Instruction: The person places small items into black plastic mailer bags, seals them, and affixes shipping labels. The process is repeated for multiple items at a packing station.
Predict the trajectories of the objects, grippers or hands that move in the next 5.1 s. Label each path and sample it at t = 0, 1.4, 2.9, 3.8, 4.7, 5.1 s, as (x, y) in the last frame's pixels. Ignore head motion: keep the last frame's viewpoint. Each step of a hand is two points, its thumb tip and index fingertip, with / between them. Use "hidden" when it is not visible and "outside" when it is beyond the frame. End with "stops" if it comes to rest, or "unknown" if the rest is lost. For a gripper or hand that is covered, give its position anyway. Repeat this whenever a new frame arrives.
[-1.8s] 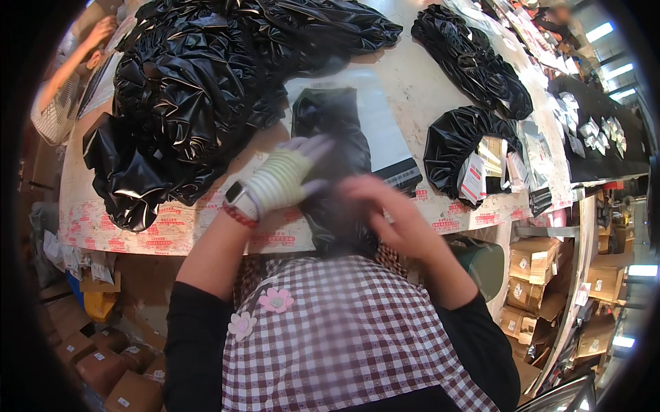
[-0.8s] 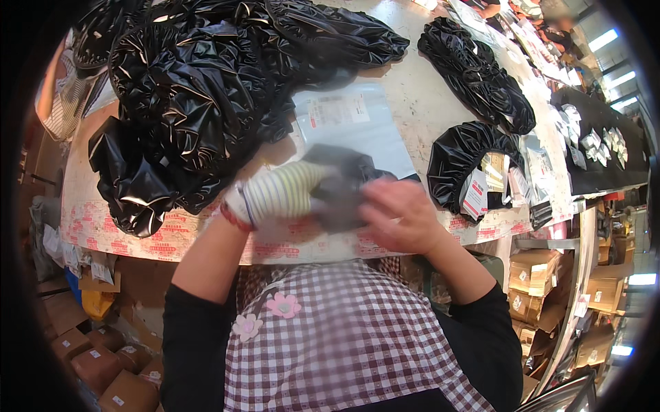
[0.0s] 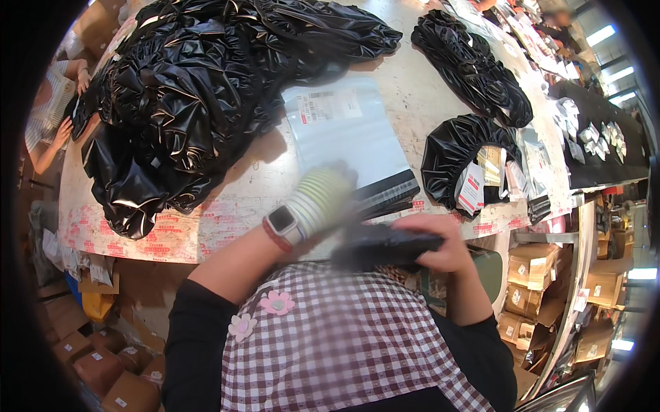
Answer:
grey plastic mailer bag: (349, 144) (340, 136) (328, 149) hidden hidden hidden
black seat cover: hidden hidden hidden (233, 86) (275, 115) (313, 177)
left hand: (352, 200)/(347, 183) (314, 195)/(314, 192) (285, 188)/(289, 182) (267, 147)/(260, 103) (169, 50)/(183, 11) (249, 178)/(236, 168)
right hand: (414, 251)/(403, 222) (327, 164)/(328, 152) (374, 184)/(374, 186) (577, 132)/(575, 119) (372, 160)/(391, 110) (403, 159)/(407, 139)

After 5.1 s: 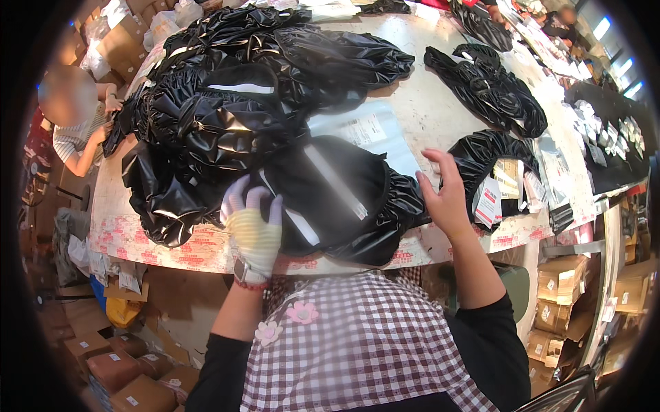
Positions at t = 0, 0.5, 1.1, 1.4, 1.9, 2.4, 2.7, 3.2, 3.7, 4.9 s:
black seat cover: (335, 198) (320, 135) (370, 172) (369, 179) (366, 179) (366, 179) (372, 180) (366, 178) (361, 184) (355, 191)
red and white insert cards: hidden hidden (490, 198) (488, 197) (522, 185) (514, 160) (514, 165) (447, 173) (345, 188) hidden
left hand: (277, 200)/(265, 190) (194, 187)/(205, 146) (351, 254)/(354, 212) (335, 257)/(342, 223) (336, 256)/(341, 222) (336, 258)/(339, 224) (327, 253)/(334, 229) (303, 181)/(303, 162) (313, 218)/(299, 186) (357, 244)/(375, 227)
right hand: (417, 177)/(419, 158) (435, 152)/(440, 110) (405, 233)/(408, 204) (480, 221)/(487, 195) (513, 202)/(510, 186) (503, 178)/(503, 168) (507, 179)/(506, 176) (374, 205)/(373, 202) (356, 204)/(367, 163) (336, 259)/(339, 251)

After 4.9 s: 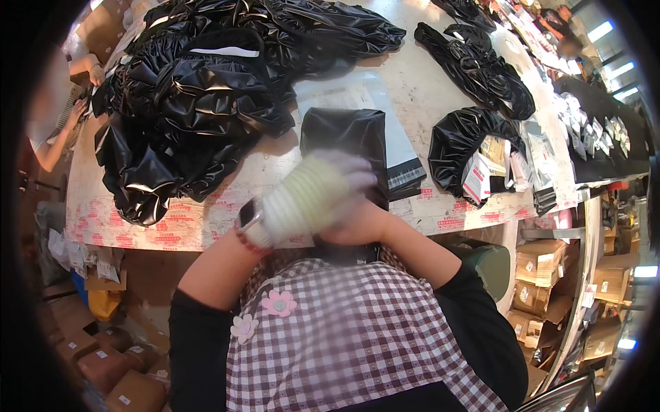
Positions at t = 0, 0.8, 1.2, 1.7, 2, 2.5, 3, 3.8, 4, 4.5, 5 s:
black seat cover: (345, 160) (345, 158) (348, 175) (328, 162) (397, 213) (376, 183) (363, 174) hidden hidden hidden hidden
grey plastic mailer bag: (356, 99) (356, 99) (356, 99) (356, 99) (355, 130) (356, 120) (350, 117) (355, 142) (363, 153) stops
left hand: (349, 215)/(367, 197) (328, 192)/(339, 162) (335, 198)/(346, 176) (306, 138)/(315, 128) (360, 181)/(356, 162) (350, 150)/(349, 149) (342, 180)/(333, 161) (328, 205)/(329, 201) (335, 208)/(336, 204) (320, 210)/(332, 199) (320, 219)/(328, 202)
right hand: (324, 232)/(327, 224) (361, 161)/(358, 165) (367, 208)/(365, 178) (355, 186)/(330, 154) (418, 226)/(409, 186) (398, 211)/(396, 173) (359, 185)/(372, 157) (382, 196)/(382, 185) (359, 223)/(361, 214) (472, 263)/(474, 259) (408, 216)/(386, 202)

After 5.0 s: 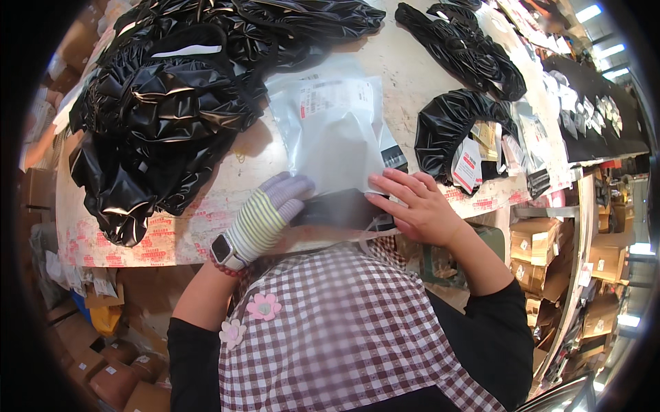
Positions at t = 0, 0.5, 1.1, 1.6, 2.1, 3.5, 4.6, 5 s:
black seat cover: (184, 77) (184, 77) (184, 77) (184, 77) (184, 77) (322, 143) (338, 148) (320, 151)
left hand: (301, 219)/(307, 202) (296, 228)/(298, 210) (291, 209)/(298, 193) (293, 160)/(285, 133) (298, 164)/(292, 136) (244, 185)/(238, 160) (254, 191)/(257, 155) (274, 194)/(264, 158)
right hand: (395, 210)/(369, 197) (481, 223)/(475, 221) (384, 195)/(376, 186) (369, 145)/(363, 155) (536, 72)/(530, 67) (382, 210)/(381, 188) (436, 162)/(421, 138) (406, 197)/(409, 166)

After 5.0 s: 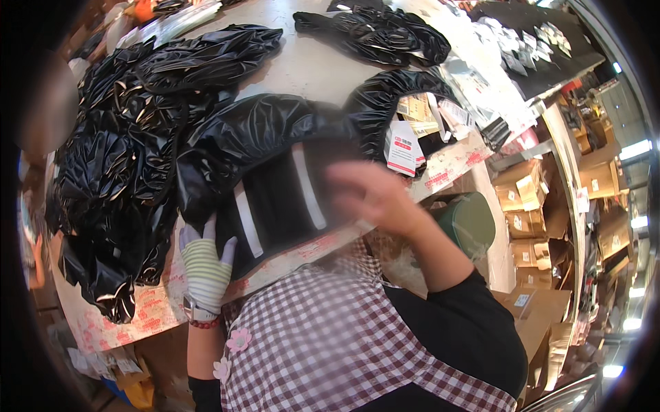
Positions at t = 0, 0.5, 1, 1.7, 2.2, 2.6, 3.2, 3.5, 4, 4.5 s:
red and white insert cards: (403, 149) (403, 148) (409, 154) (408, 147) (407, 150) (417, 94) (347, 104) (301, 144) (249, 195) hidden
left hand: (231, 241)/(211, 211) (231, 244)/(217, 220) (231, 246)/(217, 225) (231, 245)/(218, 224) (232, 246)/(218, 224) (232, 247)/(219, 225) (217, 223)/(206, 199) (205, 238)/(193, 214) (220, 250)/(206, 224) (298, 227)/(295, 186)
right hand: (344, 207)/(339, 176) (408, 162)/(399, 142) (399, 174)/(403, 140) (403, 171)/(412, 135) (429, 161)/(412, 145) (421, 120)/(416, 109) (373, 155)/(369, 143) (284, 184)/(283, 179) (264, 202)/(262, 164) (352, 206)/(361, 200)

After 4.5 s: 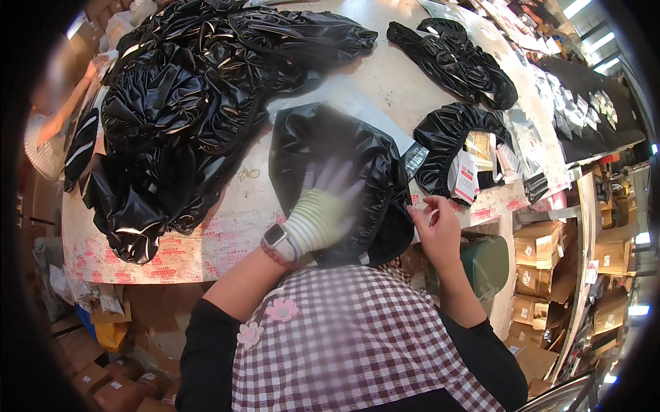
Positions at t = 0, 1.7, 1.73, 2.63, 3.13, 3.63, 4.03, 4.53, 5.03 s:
black seat cover: (340, 180) (319, 189) (319, 191) (374, 252) (421, 191) (355, 217) (350, 194) (346, 184) (335, 164)
grey plastic mailer bag: (356, 105) (356, 105) (356, 105) (350, 143) (334, 143) (350, 136) (339, 129) (330, 119) (326, 126)
left hand: (350, 220)/(358, 181) (317, 239)/(326, 207) (318, 238)/(326, 206) (352, 182)/(352, 171) (337, 189)/(335, 180) (330, 174)/(332, 168) (317, 176)/(321, 168) (322, 161)/(318, 151) (316, 178)/(313, 165)
right hand: (407, 214)/(416, 211) (348, 207)/(347, 193) (350, 209)/(352, 188) (401, 259)/(386, 228) (431, 221)/(441, 190) (370, 235)/(361, 201) (371, 203)/(373, 168) (365, 193)/(362, 161) (346, 164)/(341, 142)

